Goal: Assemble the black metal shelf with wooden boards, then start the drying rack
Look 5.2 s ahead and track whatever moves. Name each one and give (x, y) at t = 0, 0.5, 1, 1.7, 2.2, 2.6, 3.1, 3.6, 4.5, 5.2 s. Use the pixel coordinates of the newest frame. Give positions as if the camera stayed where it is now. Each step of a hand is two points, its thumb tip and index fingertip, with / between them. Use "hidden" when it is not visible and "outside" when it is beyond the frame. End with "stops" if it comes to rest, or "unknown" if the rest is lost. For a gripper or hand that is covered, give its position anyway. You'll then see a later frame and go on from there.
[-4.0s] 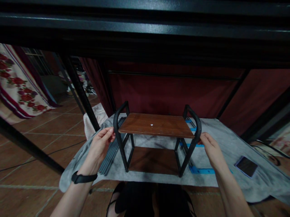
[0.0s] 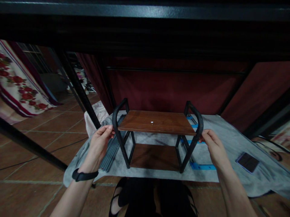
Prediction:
left hand: (114, 127)/(114, 128) (115, 128)/(114, 128) (116, 129)/(114, 129) (116, 129)/(114, 128) (115, 128)/(114, 127) (115, 127)/(114, 127) (114, 128)/(114, 128) (115, 129)/(114, 128) (117, 120)/(115, 119) (130, 110)/(129, 113)
right hand: (201, 131)/(200, 137) (200, 131)/(200, 136) (201, 131)/(200, 137) (201, 130)/(202, 141) (201, 131)/(202, 139) (201, 131)/(202, 139) (201, 130)/(201, 138) (201, 130)/(202, 139) (200, 124)/(200, 129) (189, 113)/(187, 117)

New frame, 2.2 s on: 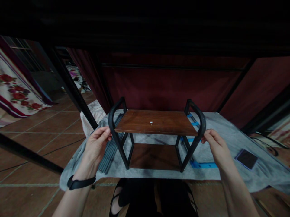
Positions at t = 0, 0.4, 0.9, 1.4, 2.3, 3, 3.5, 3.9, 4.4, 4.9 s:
left hand: (112, 130)/(111, 128) (111, 128)/(111, 128) (111, 130)/(110, 129) (112, 130)/(111, 129) (114, 120)/(112, 120) (128, 109)/(126, 113) (126, 109)/(124, 112) (127, 109)/(124, 111) unknown
right hand: (203, 131)/(204, 139) (203, 131)/(203, 139) (203, 129)/(203, 138) (203, 130)/(203, 139) (202, 123)/(202, 128) (190, 112)/(188, 115) (188, 112)/(187, 116) (187, 111)/(187, 117) unknown

